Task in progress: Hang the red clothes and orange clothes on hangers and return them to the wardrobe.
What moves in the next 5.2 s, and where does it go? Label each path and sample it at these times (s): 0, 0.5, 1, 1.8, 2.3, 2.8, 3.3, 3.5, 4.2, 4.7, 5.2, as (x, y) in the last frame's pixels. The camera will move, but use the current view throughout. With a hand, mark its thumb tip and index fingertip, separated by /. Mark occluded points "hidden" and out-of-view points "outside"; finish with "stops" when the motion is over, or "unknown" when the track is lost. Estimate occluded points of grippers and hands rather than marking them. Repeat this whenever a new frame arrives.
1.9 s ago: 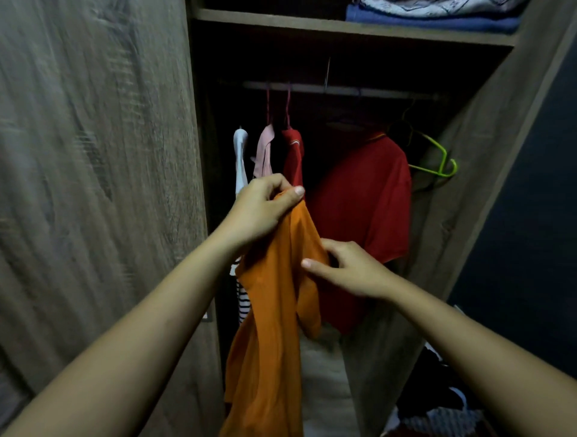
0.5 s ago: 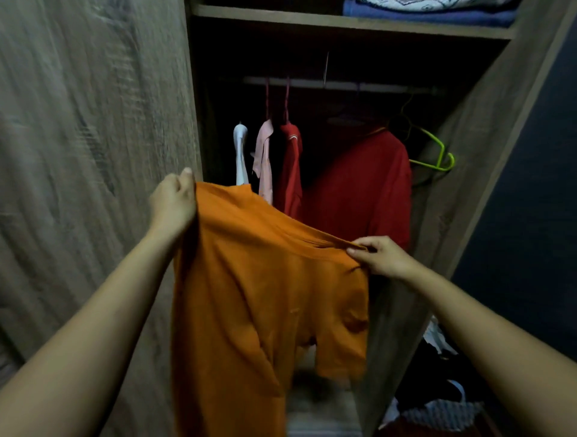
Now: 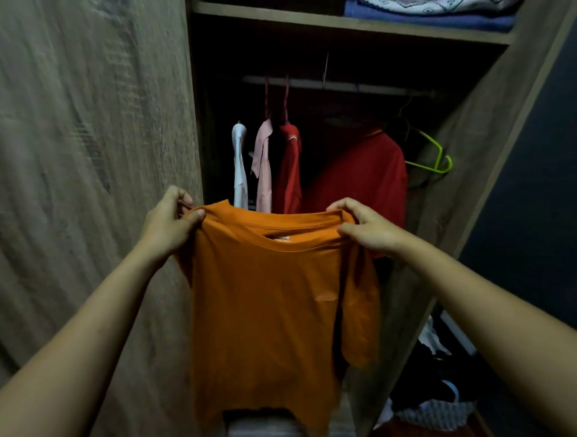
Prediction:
orange T-shirt: (270, 311) (307, 305) (447, 297) (438, 279) (435, 274) (430, 289) (411, 306) (396, 306) (343, 334) (347, 335) (295, 322)
lime green hanger: (422, 149) (422, 149) (422, 149) (416, 135) (420, 124) (406, 128) (332, 181) (306, 223) (318, 219) (338, 251) (302, 232)
left hand: (203, 209)/(196, 205) (269, 222)/(263, 232) (412, 193)/(415, 194) (447, 144)/(429, 149) (449, 138)/(445, 132) (391, 155)/(400, 147) (276, 191)/(280, 210) (248, 221)/(248, 240) (286, 250)/(282, 241) (256, 300)/(255, 304) (241, 240)/(243, 220)
right hand: (339, 225)/(326, 213) (408, 219)/(385, 211) (462, 212)/(449, 196) (468, 202)/(452, 187) (467, 204)/(452, 189) (468, 207)/(454, 192) (438, 239)/(424, 218) (428, 233)/(413, 210) (334, 194)/(336, 193) (353, 231)/(357, 230) (371, 230)/(368, 248)

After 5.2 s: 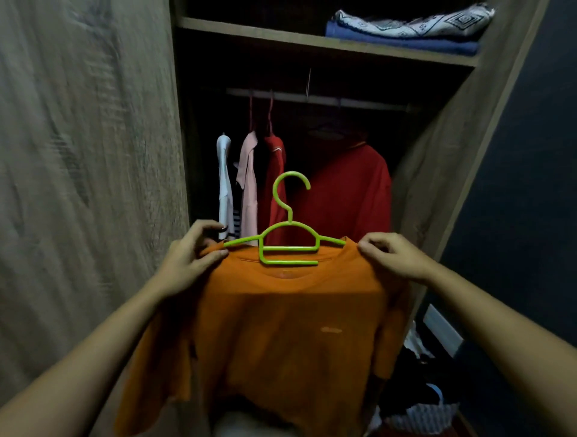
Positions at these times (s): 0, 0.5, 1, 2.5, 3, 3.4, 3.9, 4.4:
orange T-shirt: (284, 333) (266, 329) (291, 350) (400, 225) (392, 206) (395, 211) (395, 188) (395, 188)
lime green hanger: (289, 243) (271, 222) (329, 237) (399, 140) (380, 121) (376, 125) (372, 131) (372, 131)
red shirt with orange collar trim: (347, 194) (347, 194) (347, 194) (325, 201) (340, 205) (350, 216) (330, 214) (331, 218)
red polo with white trim: (276, 194) (276, 194) (276, 194) (276, 194) (276, 194) (276, 194) (290, 198) (297, 211)
left hand: (228, 253)/(231, 232) (192, 228)/(201, 224) (290, 247)/(277, 245) (359, 171)/(341, 147) (369, 167)/(347, 144) (366, 149)/(344, 140) (294, 158)/(278, 140) (302, 156)/(282, 134)
right hand: (357, 240)/(354, 257) (356, 215)/(348, 222) (315, 228)/(316, 236) (403, 162)/(392, 144) (382, 139)/(377, 137) (372, 133)/(371, 127) (346, 167)/(348, 133) (349, 169)/(351, 133)

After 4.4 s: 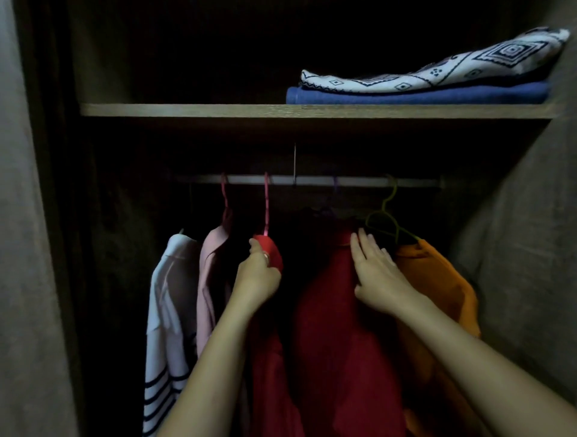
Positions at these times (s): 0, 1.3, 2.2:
red shirt with orange collar trim: (344, 338) (394, 369) (394, 369)
red polo with white trim: (269, 351) (213, 355) hidden
wooden sliding wardrobe door: (23, 243) outside (175, 373)
left hand: (274, 263)/(250, 231) outside/(70, 402) outside
right hand: (354, 279)/(352, 225) outside outside

